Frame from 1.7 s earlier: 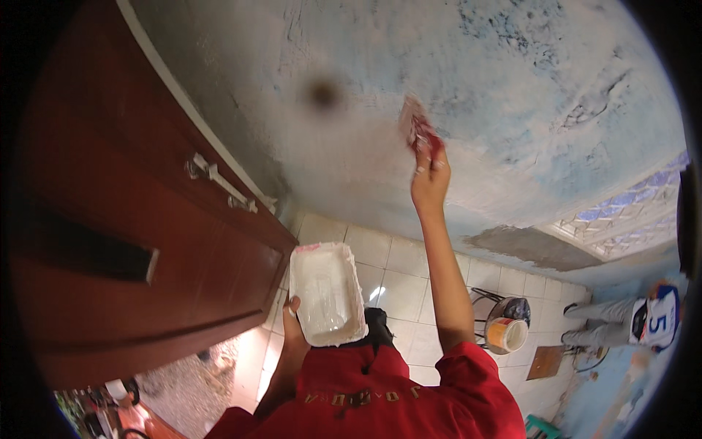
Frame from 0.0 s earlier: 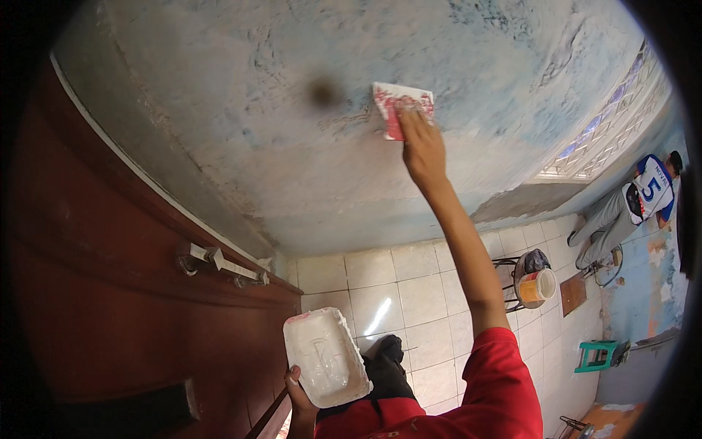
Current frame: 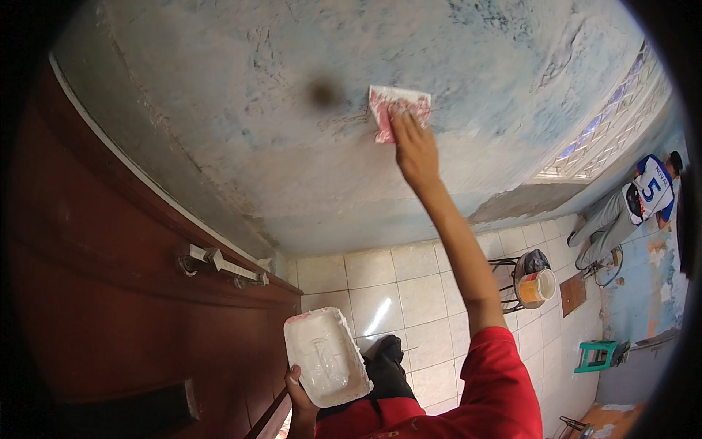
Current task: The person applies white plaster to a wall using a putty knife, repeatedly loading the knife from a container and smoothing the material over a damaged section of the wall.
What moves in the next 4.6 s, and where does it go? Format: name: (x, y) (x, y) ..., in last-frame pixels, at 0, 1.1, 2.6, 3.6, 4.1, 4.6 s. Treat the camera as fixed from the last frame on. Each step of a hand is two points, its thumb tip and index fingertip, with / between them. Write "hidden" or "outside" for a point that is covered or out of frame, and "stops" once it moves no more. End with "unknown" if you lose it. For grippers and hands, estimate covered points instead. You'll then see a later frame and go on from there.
pink rectangular plaster tub: (326, 357) (368, 306) (444, 288) (430, 268) (433, 269) (414, 273)
red plastic putty knife: (398, 112) (425, 227) hidden (512, 221) (491, 238) (462, 263)
left hand: (295, 367)/(307, 347) (337, 317)/(343, 300) (410, 299)/(405, 271) (415, 261)/(384, 216) (433, 251)/(407, 212) (421, 242)/(396, 219)
right hand: (403, 144)/(396, 118) (444, 225)/(434, 221) (448, 270)/(450, 249) (522, 218)/(524, 189) (501, 227)/(495, 204) (467, 252)/(457, 237)

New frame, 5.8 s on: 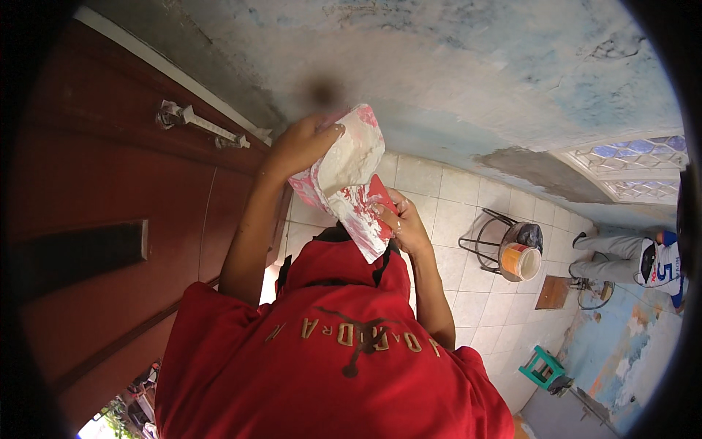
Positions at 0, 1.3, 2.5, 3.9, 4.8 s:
pink rectangular plaster tub: (342, 159) (331, 213) (311, 234) (292, 225) (282, 230)
red plastic putty knife: (366, 216) (466, 89) (418, 87) (431, 62) (392, 51)
left hand: (338, 129)/(332, 123) (307, 205)/(315, 196) (287, 226)/(299, 221) (262, 225)/(277, 215) (253, 235)/(271, 221)
right hand: (375, 207)/(371, 193) (458, 100)/(465, 79) (415, 99)/(414, 79) (436, 83)/(434, 61) (391, 68)/(391, 45)

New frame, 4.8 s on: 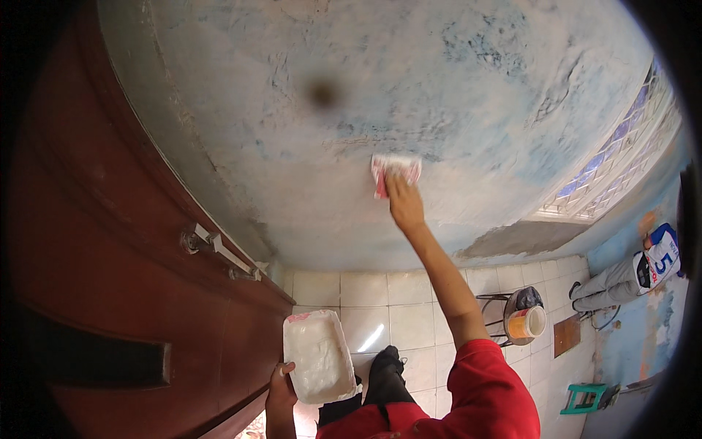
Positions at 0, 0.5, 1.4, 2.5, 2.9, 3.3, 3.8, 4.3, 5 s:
pink rectangular plaster tub: (319, 357) (315, 353) (376, 338) (337, 340) (322, 302) (306, 314) (287, 345) (274, 353) (274, 357)
red plastic putty knife: (395, 173) (469, 127) (470, 183) (416, 208) (389, 247) (358, 140) (319, 191) (317, 190) (327, 170)
left hand: (290, 364)/(302, 351) (286, 363)/(301, 346) (350, 353)/(351, 332) (308, 348)/(318, 332) (290, 310)/(300, 299) (274, 323)/(285, 307) (259, 354)/(274, 340) (247, 361)/(265, 348) (243, 363)/(261, 351)
right hand: (396, 189)/(394, 169) (463, 154)/(463, 130) (476, 200)/(472, 182) (424, 215)/(421, 203) (411, 244)/(402, 240) (366, 170)/(366, 145) (324, 203)/(315, 183) (326, 199)/(319, 183) (337, 188)/(330, 166)

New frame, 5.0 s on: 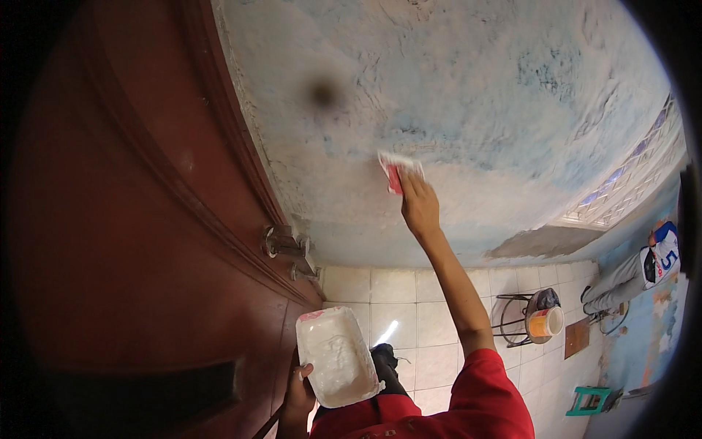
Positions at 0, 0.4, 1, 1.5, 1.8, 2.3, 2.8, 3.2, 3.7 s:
pink rectangular plaster tub: (337, 357) (339, 355) (338, 356) (334, 355) (329, 355) (332, 366) (338, 370) (332, 371) (325, 361)
red plastic putty knife: (399, 171) (373, 170) (385, 165) (369, 124) (356, 137) (363, 189) (357, 144) (343, 80) (343, 186)
left hand: (307, 365)/(319, 351) (310, 365)/(323, 348) (307, 366)/(322, 349) (305, 365)/(320, 347) (299, 366)/(315, 347) (302, 378)/(315, 361) (308, 380)/(327, 366) (303, 382)/(319, 366) (293, 371)/(307, 348)
right hand: (407, 190)/(403, 168) (375, 187)/(371, 165) (389, 178)/(382, 158) (373, 148)/(369, 122) (368, 157)/(361, 133) (363, 204)/(358, 184) (361, 169)/(356, 146) (357, 110)/(346, 83) (352, 198)/(351, 187)

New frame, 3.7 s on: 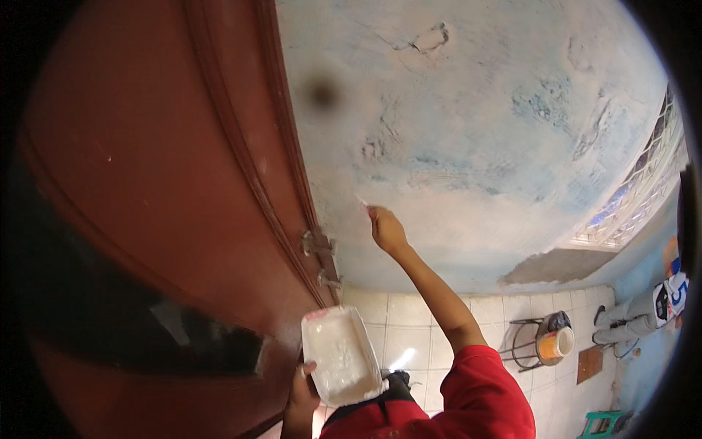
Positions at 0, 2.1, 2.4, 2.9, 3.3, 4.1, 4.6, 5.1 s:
pink rectangular plaster tub: (341, 356) (530, 270) (526, 246) (520, 232) (514, 236) (529, 247) (537, 252) (535, 259)
red plastic putty knife: (366, 206) (576, 248) (573, 231) (560, 232) (543, 252) (571, 250) (619, 112) (631, 88)
left hand: (312, 361)/(325, 345) (521, 262)/(510, 231) (524, 236)/(511, 204) (524, 220)/(515, 195) (523, 219)/(506, 199) (524, 233)/(515, 235) (531, 242)/(520, 240) (531, 250)/(516, 247)
right hand: (374, 217)/(373, 208) (584, 247)/(589, 232) (580, 230)/(583, 211) (565, 225)/(563, 212) (548, 246)/(545, 235) (577, 252)/(570, 244) (617, 130)/(619, 112) (631, 109)/(631, 94)

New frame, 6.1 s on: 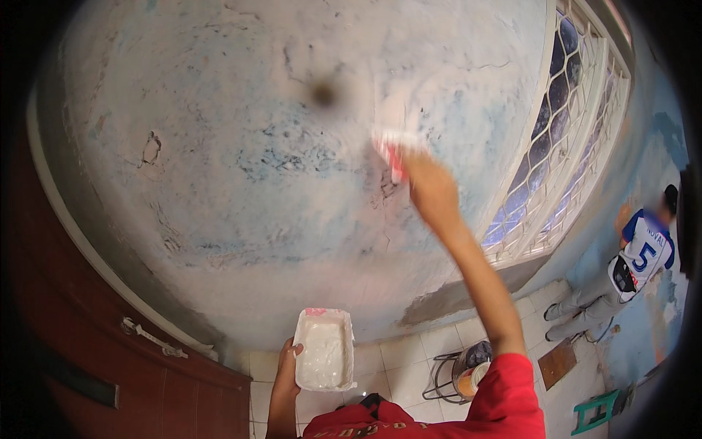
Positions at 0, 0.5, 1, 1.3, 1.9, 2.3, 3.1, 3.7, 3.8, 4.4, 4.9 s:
pink rectangular plaster tub: (325, 349) (312, 354) (307, 344) (310, 341) (309, 342) (304, 347) (287, 351) (287, 351) (288, 351) (290, 353) (292, 361)
red plastic putty knife: (398, 151) (385, 201) (413, 220) (433, 80) (410, 59) (383, 176) (363, 6) (376, 80) (402, 5) (379, 80) (349, 215)
left hand: (300, 346)/(304, 336) (287, 353)/(295, 343) (282, 346)/(298, 335) (284, 345)/(300, 334) (284, 346)/(299, 333) (277, 353)/(293, 340) (264, 359)/(278, 344) (264, 359)/(278, 344) (266, 359)/(279, 345) (267, 360)/(280, 347) (269, 366)/(281, 357)
right hand: (416, 174)/(404, 153) (401, 204)/(393, 189) (426, 226)/(419, 209) (443, 112)/(435, 88) (426, 96)/(416, 73) (394, 185)/(384, 166) (383, 22)/(367, 10) (394, 90)/(380, 75) (419, 34)/(405, 18) (397, 106)/(382, 85) (366, 225)/(355, 209)

